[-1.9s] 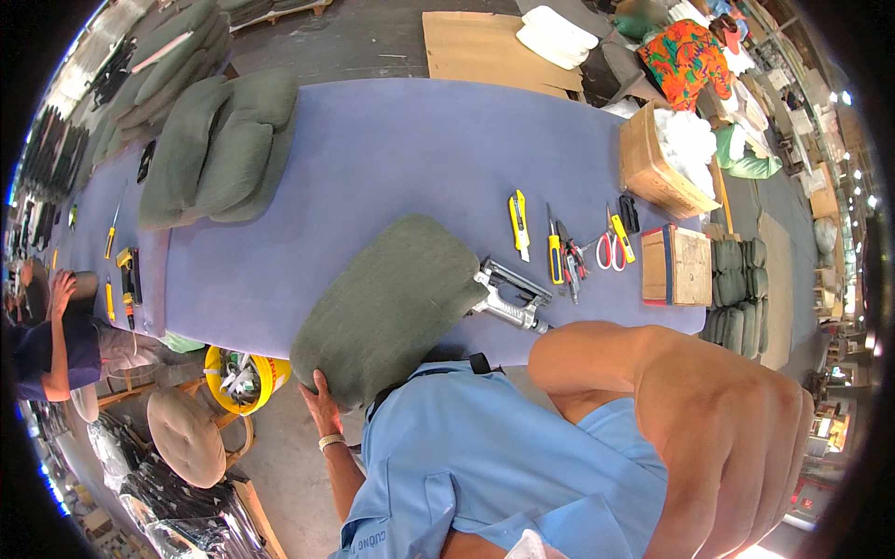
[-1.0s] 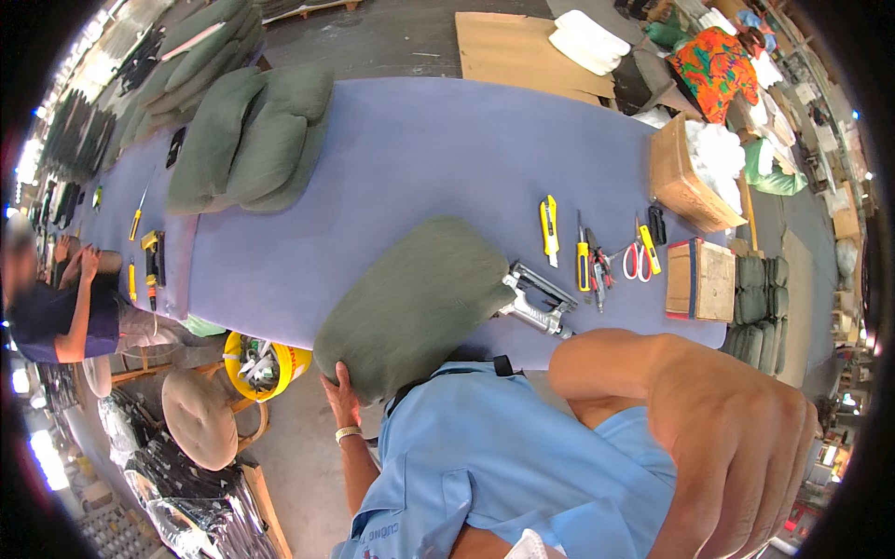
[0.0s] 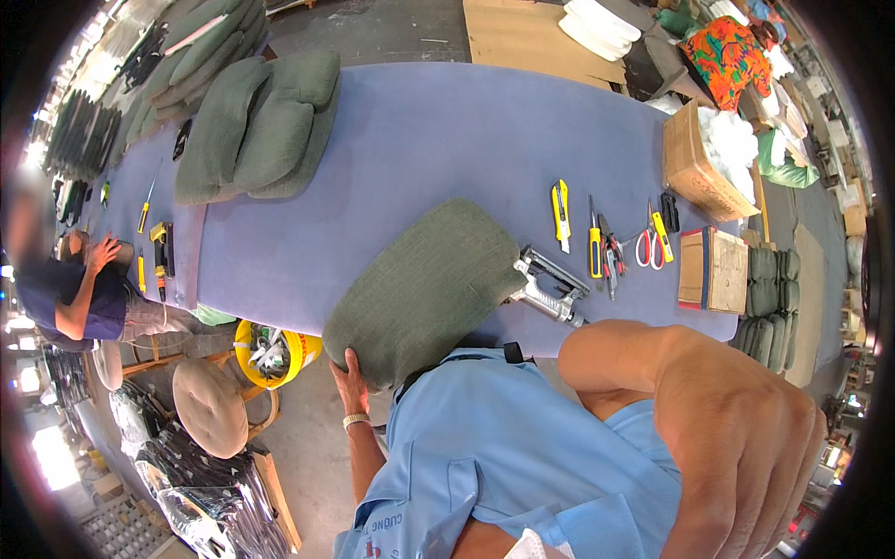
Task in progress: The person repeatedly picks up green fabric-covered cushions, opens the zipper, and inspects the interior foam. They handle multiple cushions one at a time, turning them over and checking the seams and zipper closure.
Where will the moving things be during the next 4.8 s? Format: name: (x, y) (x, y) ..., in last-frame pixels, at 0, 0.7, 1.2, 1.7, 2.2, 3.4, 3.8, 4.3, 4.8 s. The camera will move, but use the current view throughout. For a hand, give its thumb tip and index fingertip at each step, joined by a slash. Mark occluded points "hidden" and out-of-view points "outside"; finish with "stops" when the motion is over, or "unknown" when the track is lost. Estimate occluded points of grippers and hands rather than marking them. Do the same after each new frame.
green fabric-covered cushion: (424, 291) (424, 290) (425, 292) (423, 290) (417, 289) (407, 263) (398, 258) (405, 267) (405, 269)
left hand: (348, 348)/(335, 353) (348, 350)/(334, 358) (347, 349)/(333, 351) (347, 347)/(335, 350) (344, 348)/(329, 351) (315, 273)/(304, 267) (317, 275)/(313, 265) stops

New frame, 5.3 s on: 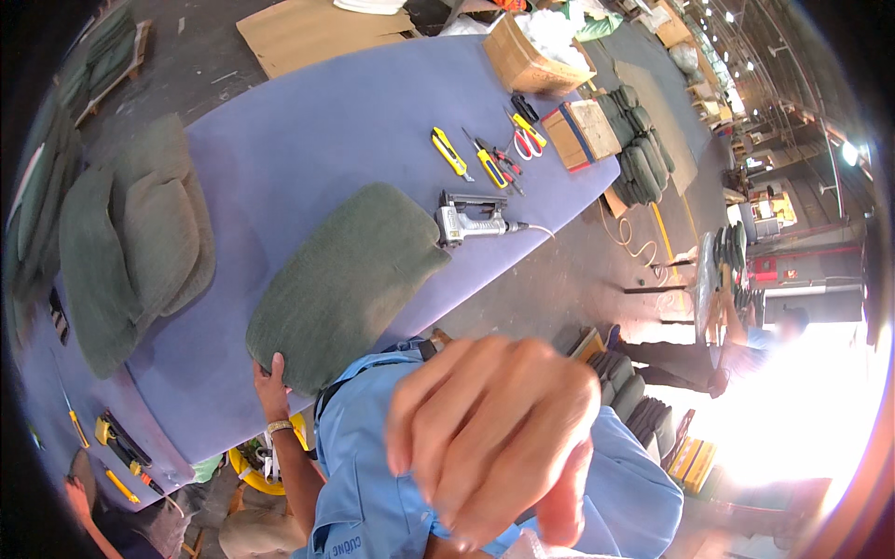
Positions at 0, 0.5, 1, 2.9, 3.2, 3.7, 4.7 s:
left hand: (278, 353)/(267, 348) (277, 350)/(264, 342) (279, 351)/(267, 344) (272, 354)/(260, 353) (280, 346)/(271, 340) (282, 338)/(267, 341) (311, 387)/(303, 392)
right hand: (584, 544)/(497, 528) (565, 558)/(502, 547) outside (385, 546)/(338, 545) outside (624, 322)/(604, 306) (435, 206)/(429, 191)

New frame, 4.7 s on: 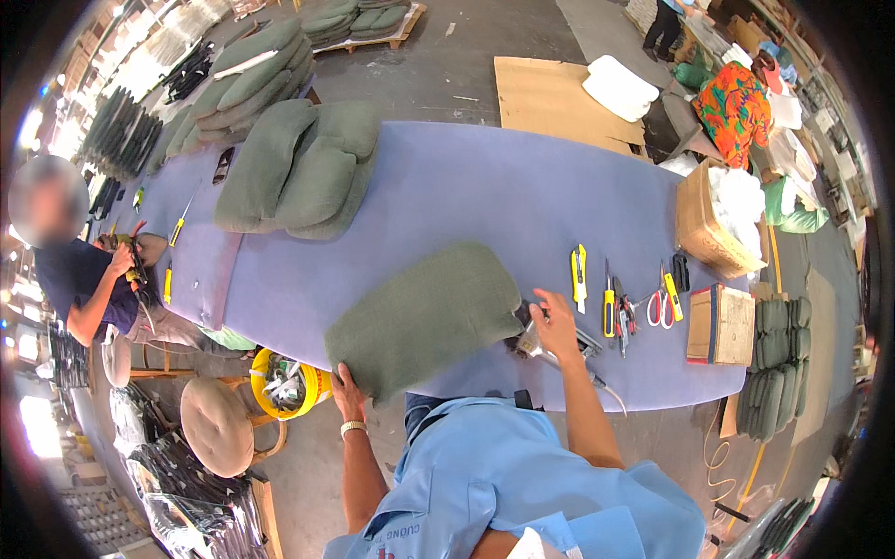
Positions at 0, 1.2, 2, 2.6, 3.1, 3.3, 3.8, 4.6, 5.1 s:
green fabric-covered cushion: (424, 319) (426, 324) (443, 320) (447, 321) (446, 321) (447, 320) (444, 319) (432, 320) (428, 316)
left hand: (341, 364)/(337, 364) (336, 370)/(347, 370) (328, 370)/(340, 373) (332, 368)/(355, 361) (332, 369)/(355, 360) (332, 368)/(355, 359) (328, 370)/(350, 359) (313, 363)/(332, 380) (310, 363)/(328, 382)
right hand: (532, 308)/(537, 292) (524, 278)/(526, 270) (541, 228)/(541, 233) (543, 229)/(525, 229) (542, 233)/(525, 234) (542, 233)/(525, 233) (541, 231)/(521, 230) (521, 223)/(507, 235) (520, 223)/(504, 237)

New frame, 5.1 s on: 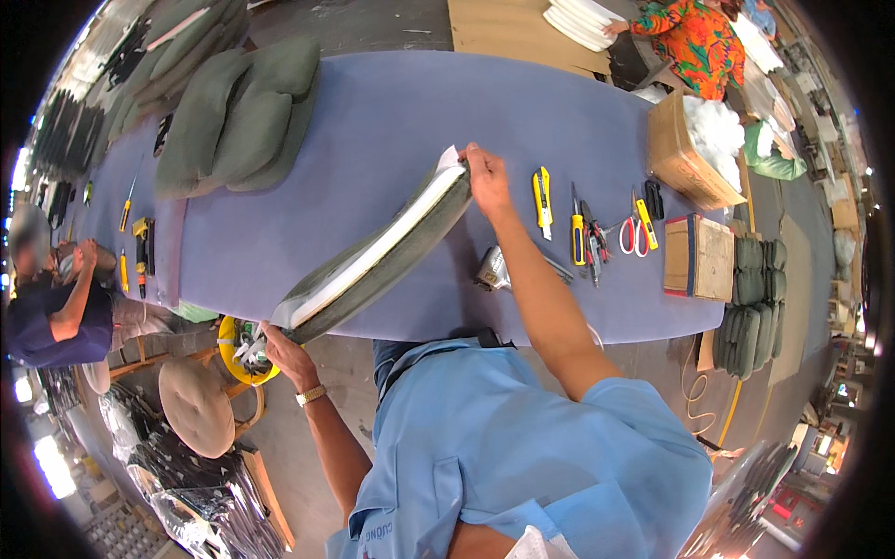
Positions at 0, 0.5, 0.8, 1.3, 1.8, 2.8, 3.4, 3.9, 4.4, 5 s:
green fabric-covered cushion: (378, 254) (378, 254) (376, 252) (380, 252) (383, 256) (386, 255) (393, 260) (398, 253) (388, 254) (389, 252)
left hand: (262, 323)/(284, 340) (259, 323)/(279, 343) (260, 323)/(280, 343) (262, 321)/(288, 329) (267, 317)/(294, 326) (266, 317)/(297, 324) (274, 322)/(298, 334) outside outside outside/(454, 497)
right hand: (472, 144)/(456, 161) (469, 143)/(453, 160) (469, 144)/(451, 160) (473, 142)/(455, 159) (485, 138)/(471, 149) (485, 137)/(470, 151) (489, 144)/(474, 157) (489, 142)/(474, 157) (482, 145)/(467, 160) (485, 144)/(467, 160)

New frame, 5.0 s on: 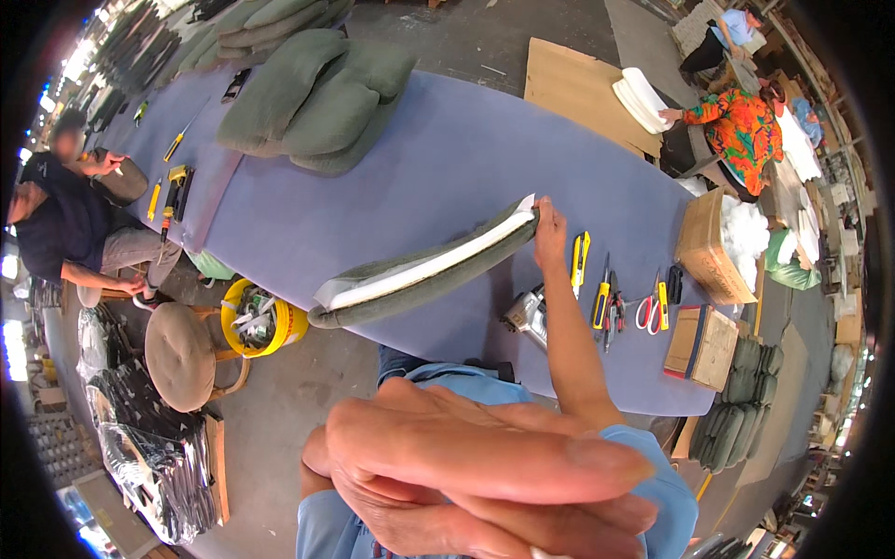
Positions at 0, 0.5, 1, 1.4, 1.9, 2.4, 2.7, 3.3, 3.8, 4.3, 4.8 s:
left hand: (491, 552)/(620, 420) outside outside outside outside outside outside (340, 330)/(323, 300) (340, 326)/(323, 313) (330, 325)/(322, 306) (331, 314)/(314, 300)
right hand: (546, 198)/(525, 208) (548, 203)/(531, 210) (546, 199)/(528, 210) (551, 202)/(532, 211) (545, 201)/(527, 210) (546, 204)/(530, 212) (543, 201)/(524, 210) (538, 200)/(517, 209) (544, 204)/(520, 211) (545, 205)/(513, 211) (556, 227)/(531, 228)

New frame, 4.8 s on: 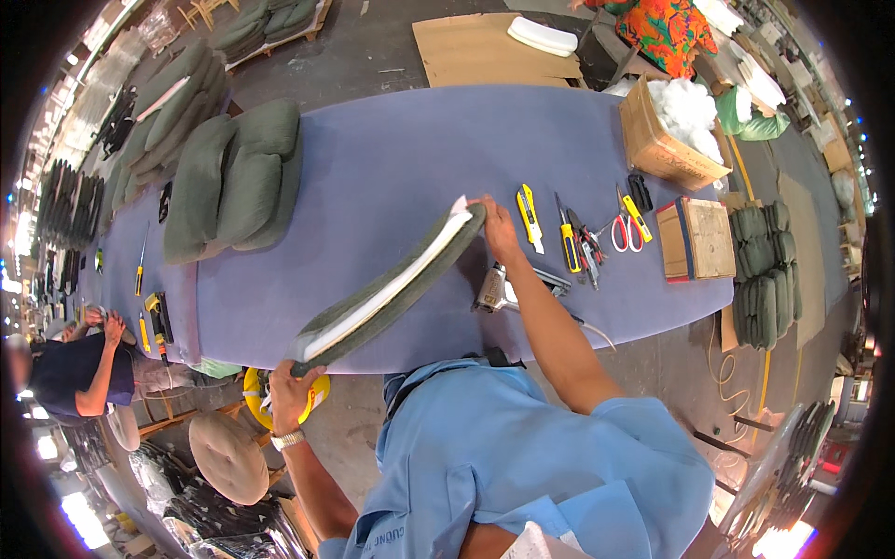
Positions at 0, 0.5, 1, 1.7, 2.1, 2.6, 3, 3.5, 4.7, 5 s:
green fabric-covered cushion: (392, 293) (394, 288) (395, 291) (398, 295) (398, 290) (395, 292) (393, 293) (391, 286) (341, 302) (360, 292)
left hand: (320, 370)/(302, 365) (318, 360)/(303, 335) (321, 363)/(315, 337) (328, 363)/(320, 328) (323, 362)/(319, 334) (325, 361)/(320, 334) (324, 360)/(318, 334) (321, 357)/(315, 337) (324, 357)/(314, 324) (325, 357)/(319, 320)
right hand: (486, 196)/(466, 207) (663, 540)/(681, 532) unknown

